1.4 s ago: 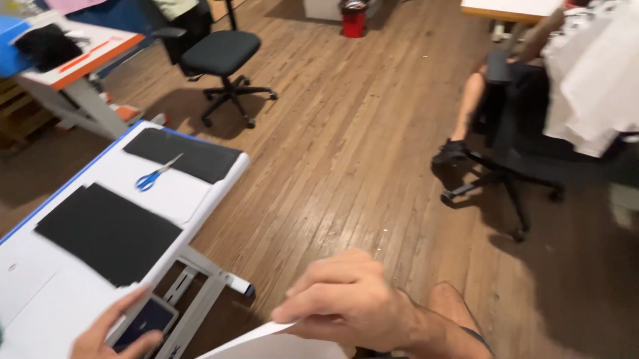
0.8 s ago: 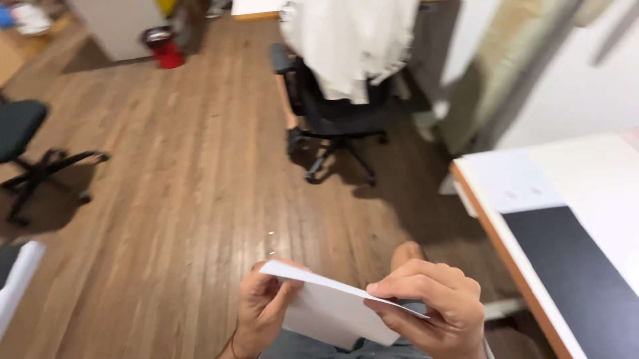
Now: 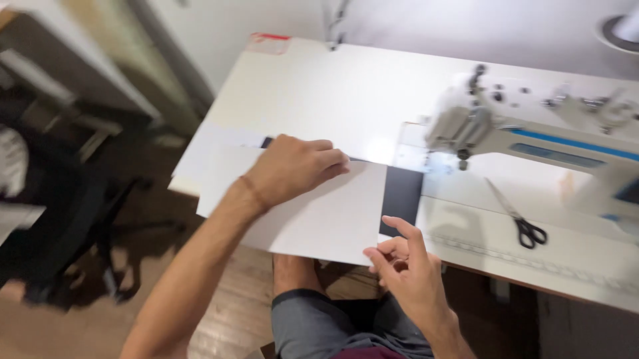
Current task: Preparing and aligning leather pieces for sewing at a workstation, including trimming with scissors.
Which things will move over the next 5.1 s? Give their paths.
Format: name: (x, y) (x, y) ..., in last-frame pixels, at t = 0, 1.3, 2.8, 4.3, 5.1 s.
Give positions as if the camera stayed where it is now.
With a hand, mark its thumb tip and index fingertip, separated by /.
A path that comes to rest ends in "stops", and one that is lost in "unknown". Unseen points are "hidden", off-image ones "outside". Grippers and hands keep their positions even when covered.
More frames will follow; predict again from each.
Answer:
plain white leather panel: (305, 211) (334, 184) (335, 165) stops
black leather strip with white eyelet end: (399, 197) (399, 197) (279, 111) (276, 116) (281, 117)
left hand: (347, 168)/(338, 166) (390, 169)/(387, 168) (414, 202)/(423, 169) (419, 190)/(418, 153) (418, 191)/(421, 153)
right hand: (369, 255)/(385, 221) (410, 239)/(411, 227) (421, 221)/(419, 214) stops

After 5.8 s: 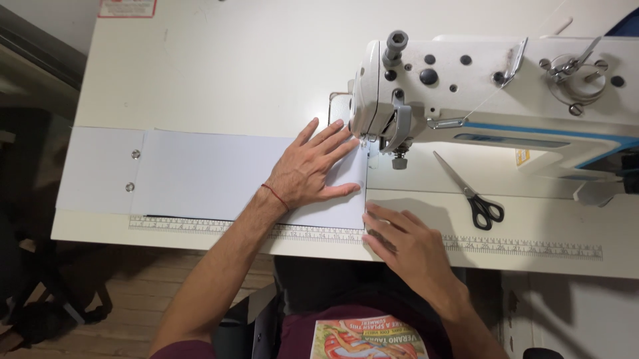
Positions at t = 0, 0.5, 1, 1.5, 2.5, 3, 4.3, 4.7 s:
plain white leather panel: (252, 177) (250, 177) (252, 177) (253, 179) (253, 178) (251, 175) (244, 150) (244, 159)
black leather strip with white eyelet end: (108, 171) (100, 177) (98, 180) (99, 178) (95, 179) (99, 175) (108, 165) (104, 169)
left hand: (358, 189)/(357, 141) (359, 190)/(359, 142) (359, 189)/(358, 142) (359, 192)/(360, 144) (357, 189)/(358, 140) (356, 203)/(357, 151) (354, 194)/(355, 162) (354, 197)/(356, 163)
right hand: (366, 236)/(364, 218) (534, 202)/(580, 183) (547, 200)/(581, 184) (544, 204)/(588, 185) (357, 256)/(359, 229) (362, 251)/(359, 224) unknown

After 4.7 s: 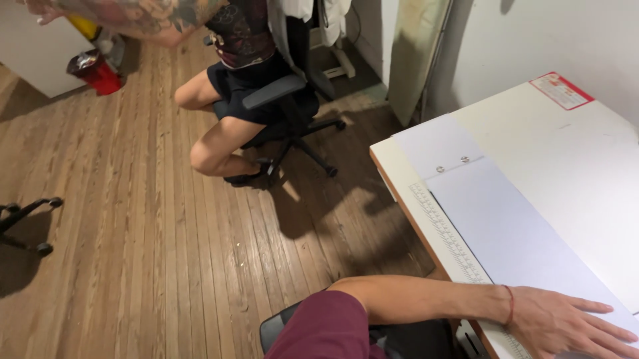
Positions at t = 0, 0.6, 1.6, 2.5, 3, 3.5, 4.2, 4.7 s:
plain white leather panel: (519, 239) (534, 254) (555, 258) (569, 256) (573, 250) (579, 248) (592, 244) (604, 242)
black leather strip with white eyelet end: (439, 150) (456, 146) (502, 162) (512, 164) (518, 160) (522, 159) (536, 158) (543, 157)

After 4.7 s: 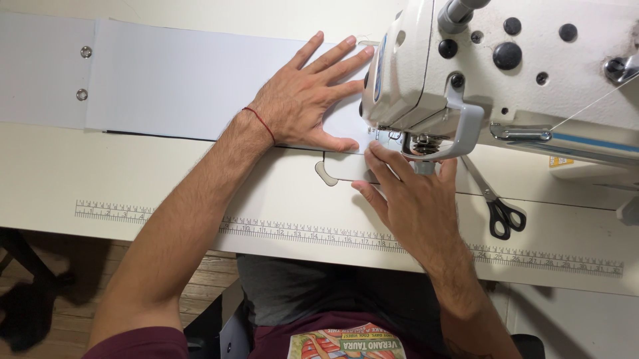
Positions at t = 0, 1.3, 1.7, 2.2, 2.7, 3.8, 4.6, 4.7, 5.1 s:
plain white leather panel: (236, 83) (243, 56) (241, 54) (237, 63) (225, 71) (156, 122) (164, 121) stops
black leather strip with white eyelet end: (45, 70) (42, 41) (40, 33) (32, 48) (20, 77) outside (0, 184) stops
black-handled scissors: (492, 198) (492, 198) (492, 198) (493, 215) (487, 232) (241, 124) (227, 34) (232, 37) (220, 46)
left hand: (357, 153)/(366, 88) (362, 122)/(382, 60) (363, 129)/(374, 70) (366, 129)/(385, 58) (356, 124)/(367, 57) (240, 15)/(239, 17) (193, 7)/outside (134, 45)/(132, 31) (122, 51)/(87, 26)
right hand: (354, 182)/(369, 155) (561, 222)/(588, 210) (570, 224)/(574, 223) (503, 240)/(506, 226) (526, 247)/(528, 226) (247, 142)/(230, 143) (220, 45)/(217, 51) (224, 52)/(220, 55) (213, 69)/(212, 61)

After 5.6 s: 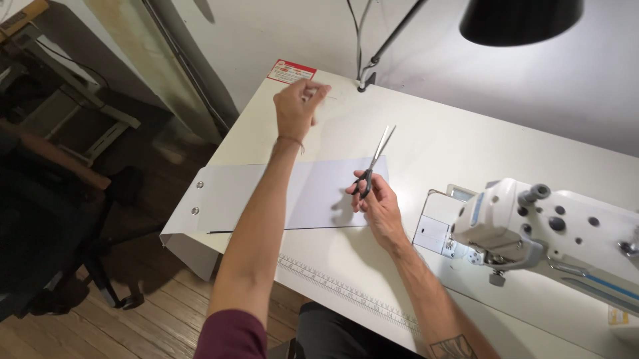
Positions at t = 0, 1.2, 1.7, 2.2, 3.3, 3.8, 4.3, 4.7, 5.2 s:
plain white leather panel: (305, 194) (283, 198) (289, 200) (313, 243) (410, 284) (448, 309) (484, 333) (518, 355) (520, 337)
black leather strip with white eyelet end: (190, 204) (184, 210) (184, 208) (205, 197) (281, 227) (298, 239) (319, 247) (309, 243) (299, 237)
black-handled scissors: (370, 170) (391, 238) (435, 314) hidden (576, 309) stops
left hand: (327, 88)/(323, 92) (358, 156)/(353, 161) (360, 171)/(364, 157) (402, 249)/(400, 247) (417, 346)/(426, 329) (419, 302)/(429, 274) (465, 321)/(472, 278) (446, 322)/(460, 271) (435, 306)/(443, 253)
right hand: (362, 181)/(354, 175) (391, 253)/(380, 250) (435, 331)/(436, 317) unknown

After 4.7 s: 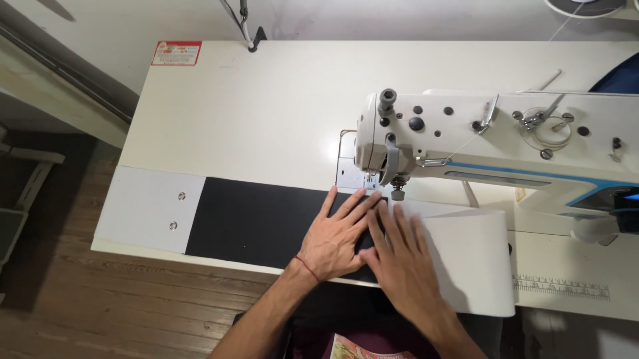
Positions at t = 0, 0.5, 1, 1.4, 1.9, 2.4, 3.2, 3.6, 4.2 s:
plain white leather panel: (454, 259) (452, 243) (446, 232) (444, 232) (440, 230) (442, 225) stops
black leather strip with white eyelet end: (255, 222) (243, 219) (239, 211) (237, 207) (235, 206) (233, 202) (235, 201) (234, 199) (236, 206)
left hand: (384, 252)/(385, 202) (370, 242)/(366, 190) (365, 222)/(364, 173) (356, 204)/(347, 163) (365, 223)/(359, 168) (364, 220)/(359, 164) (365, 226)/(359, 164) (365, 226)/(360, 164) (360, 244)/(372, 207)
right hand: (363, 256)/(374, 213) (370, 241)/(382, 201) (366, 233)/(375, 194) (366, 233)/(375, 194) (363, 230)/(375, 189) (364, 227)/(376, 186) (365, 227)/(377, 185) (364, 226)/(376, 184) (369, 231)/(380, 188)

